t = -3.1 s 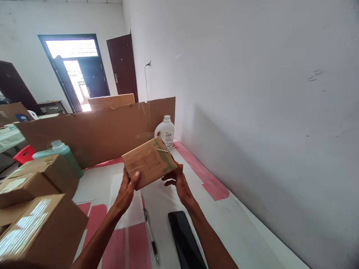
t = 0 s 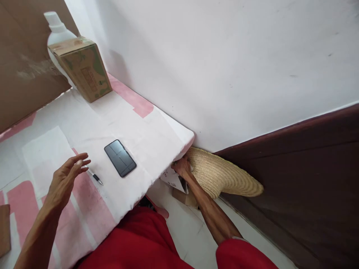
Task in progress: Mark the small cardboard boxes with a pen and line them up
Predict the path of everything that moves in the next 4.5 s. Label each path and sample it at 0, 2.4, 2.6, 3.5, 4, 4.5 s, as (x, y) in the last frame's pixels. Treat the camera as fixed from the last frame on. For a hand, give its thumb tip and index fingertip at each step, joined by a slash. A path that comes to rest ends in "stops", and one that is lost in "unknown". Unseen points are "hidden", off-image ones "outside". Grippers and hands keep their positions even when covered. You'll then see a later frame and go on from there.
left hand: (83, 159)/(87, 156) (92, 186)/(99, 179) (94, 188)/(102, 180) outside unknown
right hand: (172, 161)/(175, 157) (167, 160)/(170, 155) (175, 171)/(183, 162) unknown

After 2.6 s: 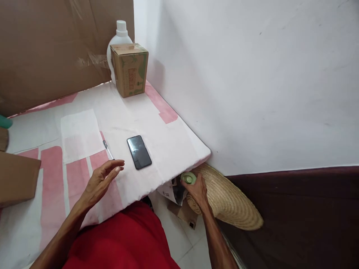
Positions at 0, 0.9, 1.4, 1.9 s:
shaker bottle with green lid: (188, 181) outside hidden hidden
left hand: (121, 167)/(124, 163) outside/(31, 261) unknown

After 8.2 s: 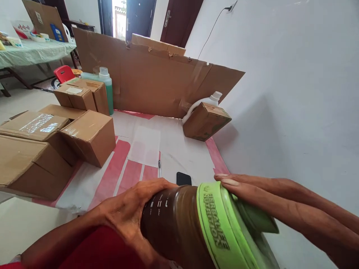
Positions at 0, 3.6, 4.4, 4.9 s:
shaker bottle with green lid: (202, 228) (198, 218) (191, 186) (231, 206)
left hand: outside/(184, 201) (167, 262)/(179, 203) (172, 222)/(177, 182) (211, 242)/(215, 198)

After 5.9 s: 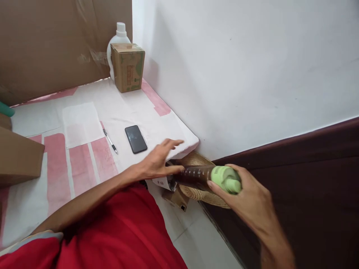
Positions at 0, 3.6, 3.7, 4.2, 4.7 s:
plain cardboard box with scribbled corner: (20, 157) (33, 162) (47, 164) (95, 148) (112, 142)
left hand: (186, 172)/(188, 146) (17, 186)/outside (29, 187)/(5, 185) (68, 178)/(42, 169) (95, 175)/(67, 153)
right hand: (209, 177)/(222, 166) (11, 153)/(16, 150) (42, 159)/(43, 149) (90, 163)/(91, 151) (113, 135)/(111, 133)

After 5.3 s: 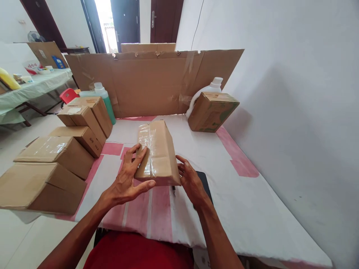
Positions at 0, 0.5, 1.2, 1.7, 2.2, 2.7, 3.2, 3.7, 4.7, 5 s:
black smartphone: (204, 185) (204, 185) (204, 185) (204, 185) (204, 185) (204, 185) (204, 185) (199, 188) (147, 222) (148, 217)
pen: (174, 191) (174, 191) (174, 191) (174, 191) (178, 172) (168, 183) (164, 179) (167, 187) hidden hidden
plain cardboard box with scribbled corner: (157, 153) (166, 156) (150, 179) (132, 222) (135, 225) (135, 227) (136, 224) (135, 227) (125, 236) (124, 237)
left hand: (155, 182)/(148, 147) (153, 179)/(148, 146) (131, 158)/(132, 155) (124, 183)/(122, 176) (147, 191)/(140, 181) (147, 194)/(139, 182) (146, 190)/(139, 178) (145, 191)/(139, 178) (138, 191)/(136, 184) (136, 190)/(137, 181)
right hand: (185, 161)/(175, 155) (203, 166)/(188, 155) (181, 164)/(170, 154) (156, 180)/(153, 191) (174, 173)/(175, 179) (166, 183)/(165, 186) (165, 187)/(169, 191) (193, 191)/(207, 191) (163, 199)/(136, 205) (164, 200)/(140, 201)

